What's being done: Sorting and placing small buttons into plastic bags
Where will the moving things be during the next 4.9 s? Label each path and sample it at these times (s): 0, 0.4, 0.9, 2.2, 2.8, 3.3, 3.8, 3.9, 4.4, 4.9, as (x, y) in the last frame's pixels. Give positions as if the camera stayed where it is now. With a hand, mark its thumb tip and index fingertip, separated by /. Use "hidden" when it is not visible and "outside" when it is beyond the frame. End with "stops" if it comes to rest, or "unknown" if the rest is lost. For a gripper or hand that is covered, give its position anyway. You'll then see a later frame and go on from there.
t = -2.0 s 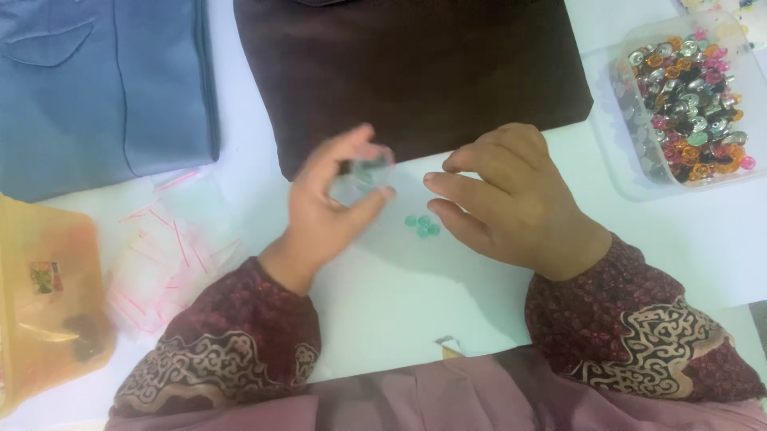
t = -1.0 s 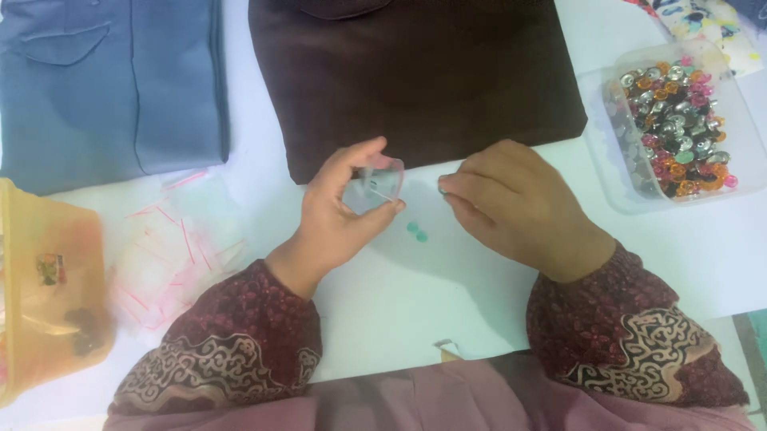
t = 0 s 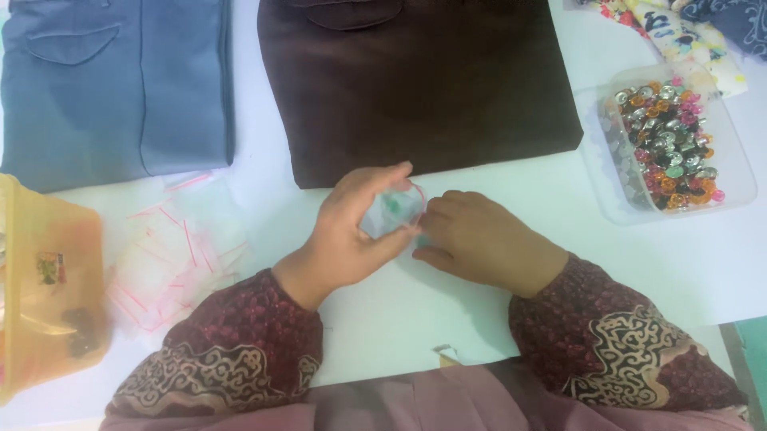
small clear zip bag with green buttons: (394, 208) (381, 187) (418, 229) (349, 116) (370, 153) (369, 144) (387, 149) (385, 147) (379, 157) (383, 164)
left hand: (416, 224)/(406, 166) (398, 202)/(387, 148) (433, 244)/(439, 191) (384, 144)/outside (315, 106)/(322, 73) (310, 97)/(324, 82) (319, 88)/(325, 90) (323, 91)/(325, 95) (322, 110)/(329, 102) (318, 96)/(317, 105)
right hand: (419, 252)/(428, 235) (426, 246)/(437, 244) (435, 246)/(435, 236) (399, 152)/(418, 130) (469, 82)/(457, 95) (469, 52)/(463, 68) (486, 70)/(474, 99) (488, 64)/(477, 90) (455, 93)/(451, 101) (471, 86)/(463, 108)

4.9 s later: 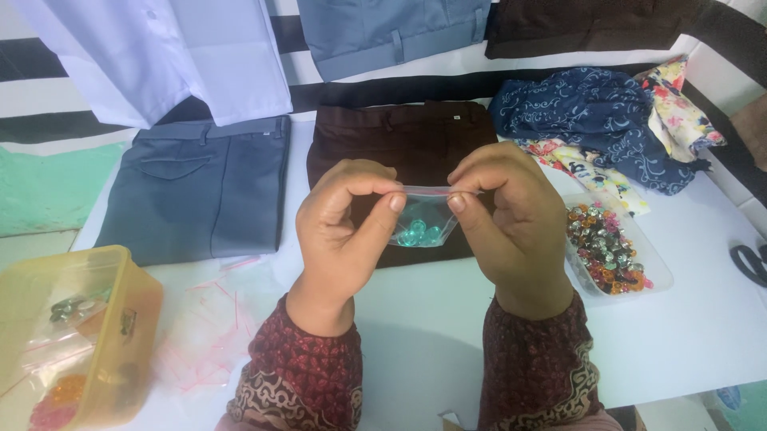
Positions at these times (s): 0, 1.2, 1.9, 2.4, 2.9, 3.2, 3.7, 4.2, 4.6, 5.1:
small clear zip bag with green buttons: (423, 218) (427, 193) (413, 199) (405, 208) (457, 196) (481, 200) (474, 200) (456, 180) (444, 196) (419, 187)
left hand: (398, 190)/(398, 193) (408, 195)/(406, 203) (387, 189)/(397, 203) (368, 196)/(372, 159) (426, 213)/(426, 193) (462, 234)/(458, 228) (461, 227)/(463, 220) (444, 216)/(440, 184) (442, 208)/(438, 200) (406, 180)/(393, 155)
right hand: (458, 188)/(456, 197) (439, 204)/(435, 184) (456, 182)/(440, 181) (429, 219)/(427, 209) (504, 181)/(520, 153) (513, 173)/(560, 134) (492, 178)/(512, 138) (465, 187)/(491, 131) (462, 192)/(475, 146) (443, 195)/(442, 156)

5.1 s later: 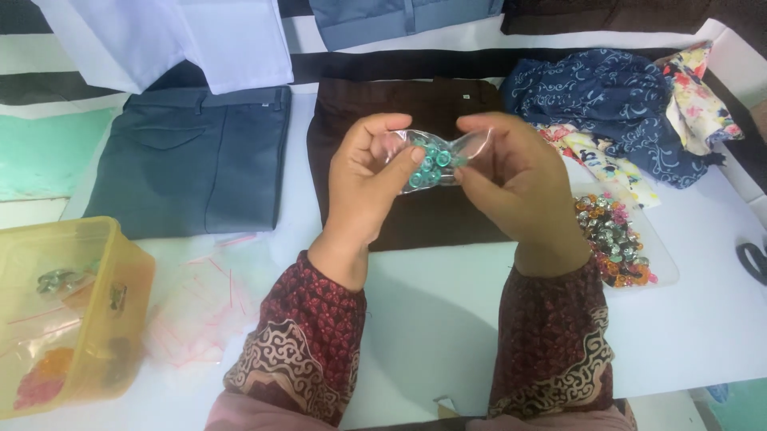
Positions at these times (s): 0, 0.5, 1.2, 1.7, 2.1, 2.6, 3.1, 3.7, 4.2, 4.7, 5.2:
small clear zip bag with green buttons: (434, 159) (422, 162) (436, 151) (439, 145) (439, 154) (455, 156) (428, 215) (418, 219) (419, 219) (417, 224) (411, 218)
left hand: (420, 151)/(407, 124) (415, 147)/(407, 116) (422, 149)/(420, 147) (435, 169)/(429, 146) (431, 172)/(428, 149) (442, 188)/(438, 148) (414, 237)/(415, 219) (408, 237)/(403, 219) (412, 245)/(408, 222) (414, 247)/(414, 232) (421, 247)/(417, 222)
right hand: (459, 168)/(460, 126) (430, 171)/(429, 162) (436, 166)/(442, 133) (438, 164)/(449, 126) (446, 159)/(455, 125) (448, 154)/(465, 116) (439, 220)/(428, 207) (415, 250)/(420, 210) (421, 242)/(427, 206) stops

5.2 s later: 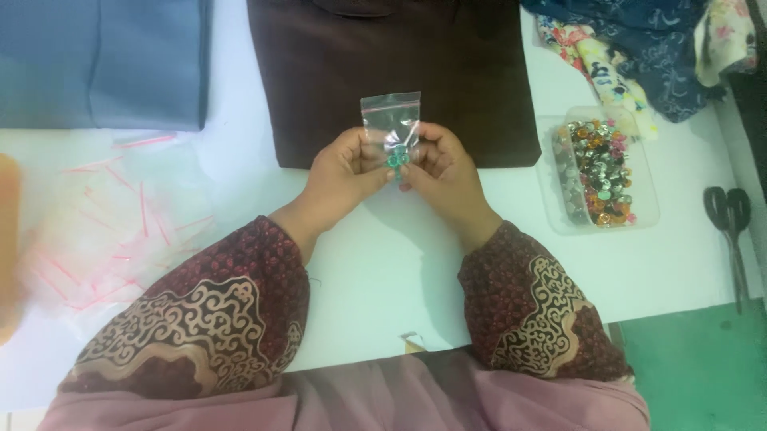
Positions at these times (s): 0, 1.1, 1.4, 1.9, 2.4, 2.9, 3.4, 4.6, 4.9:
small clear zip bag with green buttons: (393, 135) (398, 137) (398, 135) (451, 124) (403, 134) (402, 136) (419, 149) (414, 177) (416, 160)
left hand: (402, 174)/(401, 141) (392, 171)/(393, 142) (403, 175)/(402, 145) (375, 144)/(377, 126) (412, 169)/(411, 161) (399, 167)/(402, 163) (399, 163)/(407, 159) (397, 168)/(401, 152) (395, 167)/(397, 161)
right hand: (401, 170)/(411, 126) (415, 164)/(423, 122) (413, 173)/(425, 120) (462, 158)/(468, 117) (423, 167)/(429, 125) (426, 164)/(424, 138) (419, 166)/(422, 152) (422, 163)/(425, 160) (423, 168)/(421, 148)

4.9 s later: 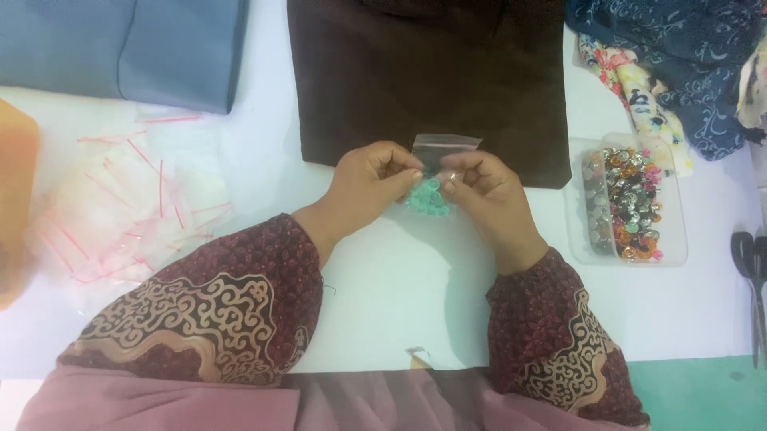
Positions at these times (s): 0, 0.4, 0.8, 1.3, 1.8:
small clear zip bag with green buttons: (437, 174) (436, 169) (433, 165) (432, 161) (438, 158)
right hand: (444, 183)/(444, 162) (438, 187)/(443, 161) (445, 185)/(445, 160) (433, 200)/(440, 155) (438, 189)/(447, 158)

